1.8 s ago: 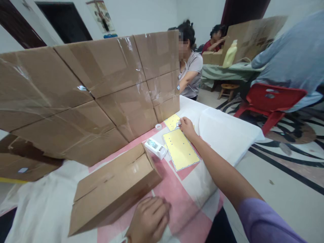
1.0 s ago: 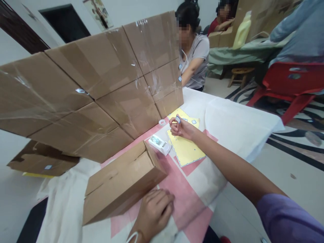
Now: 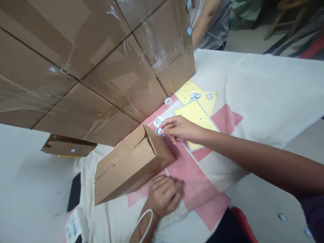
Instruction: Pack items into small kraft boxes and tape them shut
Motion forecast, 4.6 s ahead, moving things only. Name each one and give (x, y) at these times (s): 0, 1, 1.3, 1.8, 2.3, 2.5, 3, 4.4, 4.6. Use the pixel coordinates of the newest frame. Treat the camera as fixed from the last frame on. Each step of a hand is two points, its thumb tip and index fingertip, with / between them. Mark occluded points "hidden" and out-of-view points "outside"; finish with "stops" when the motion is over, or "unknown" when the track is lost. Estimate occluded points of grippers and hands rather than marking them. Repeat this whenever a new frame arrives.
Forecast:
small blue-edged white label: (161, 132) (159, 140) (159, 141) (156, 149) (154, 149) (154, 152) (155, 152) hidden hidden
taped small kraft box: (134, 164) (134, 164) (134, 164) (134, 164) (134, 164) (134, 164) (129, 169) (129, 159) (135, 158)
left hand: (178, 188)/(183, 187) (173, 186)/(179, 187) (175, 186)/(180, 186) (171, 188)/(177, 184) (174, 184)/(179, 184) (174, 185)/(179, 185) (163, 172)/(147, 184) unknown
right hand: (159, 134)/(159, 131) (156, 141)/(159, 137) (157, 143)/(159, 140) (162, 157)/(158, 159) (162, 155)/(157, 158) (159, 155)/(157, 156) (157, 158)/(145, 137) (166, 178)/(165, 155) (181, 180)/(182, 155)

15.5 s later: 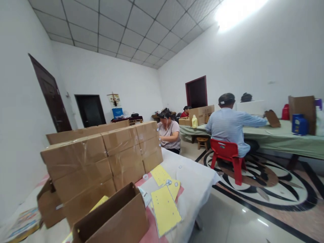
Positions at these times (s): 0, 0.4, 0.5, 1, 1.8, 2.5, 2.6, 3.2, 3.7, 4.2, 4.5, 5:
untaped small kraft box: (112, 221) (112, 221) (112, 221) (112, 221) (108, 228) (112, 225) (112, 227) (108, 229) (106, 228) (106, 225) (109, 223) (99, 224)
yellow snack carton: hidden (68, 226) (59, 231) (74, 223) hidden hidden hidden (106, 229) (106, 229) hidden hidden hidden

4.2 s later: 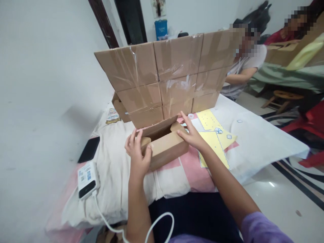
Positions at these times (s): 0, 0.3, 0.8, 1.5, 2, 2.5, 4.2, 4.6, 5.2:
untaped small kraft box: (163, 144) (165, 143) (156, 138) (155, 137) (154, 135) (149, 133) (153, 135) (155, 136) (154, 130)
small white tape dispenser: hidden hidden (186, 131) (187, 130) (189, 131) (189, 131) (189, 125) stops
left hand: (148, 145)/(142, 132) (160, 145)/(160, 139) (157, 145)/(153, 130) (157, 145)/(151, 130) (156, 145)/(151, 130) (153, 146)/(147, 131) (154, 143)/(149, 131) (157, 142)/(151, 131) (188, 131)/(186, 133)
right hand: (177, 130)/(179, 113) (180, 134)/(175, 131) (192, 124)/(192, 127) (190, 122)/(191, 129) (191, 129)/(192, 128) (186, 130)/(187, 129) (187, 136)/(186, 137) (185, 138)/(186, 140) (202, 123)/(202, 128)

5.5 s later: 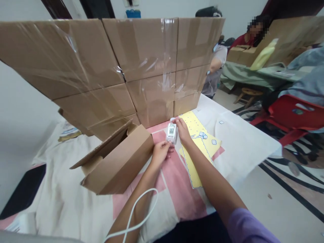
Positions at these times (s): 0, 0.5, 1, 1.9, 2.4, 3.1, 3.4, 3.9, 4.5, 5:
left hand: (172, 140)/(173, 145) (172, 141)/(172, 147) (171, 141)/(173, 147) (173, 144)/(172, 151) (175, 146)/(172, 151) (173, 144)/(172, 151) (168, 143)/(171, 148) (165, 141)/(171, 140) (164, 143)/(170, 143) (170, 139)/(171, 144)
right hand: (176, 119)/(174, 122) (172, 122)/(169, 123) (172, 122)/(169, 123) (174, 123)/(170, 124) (174, 123)/(170, 126) (176, 124)/(174, 122) (175, 126)/(172, 126) (165, 135)/(162, 137) (168, 139)/(166, 140) (171, 136)/(169, 136)

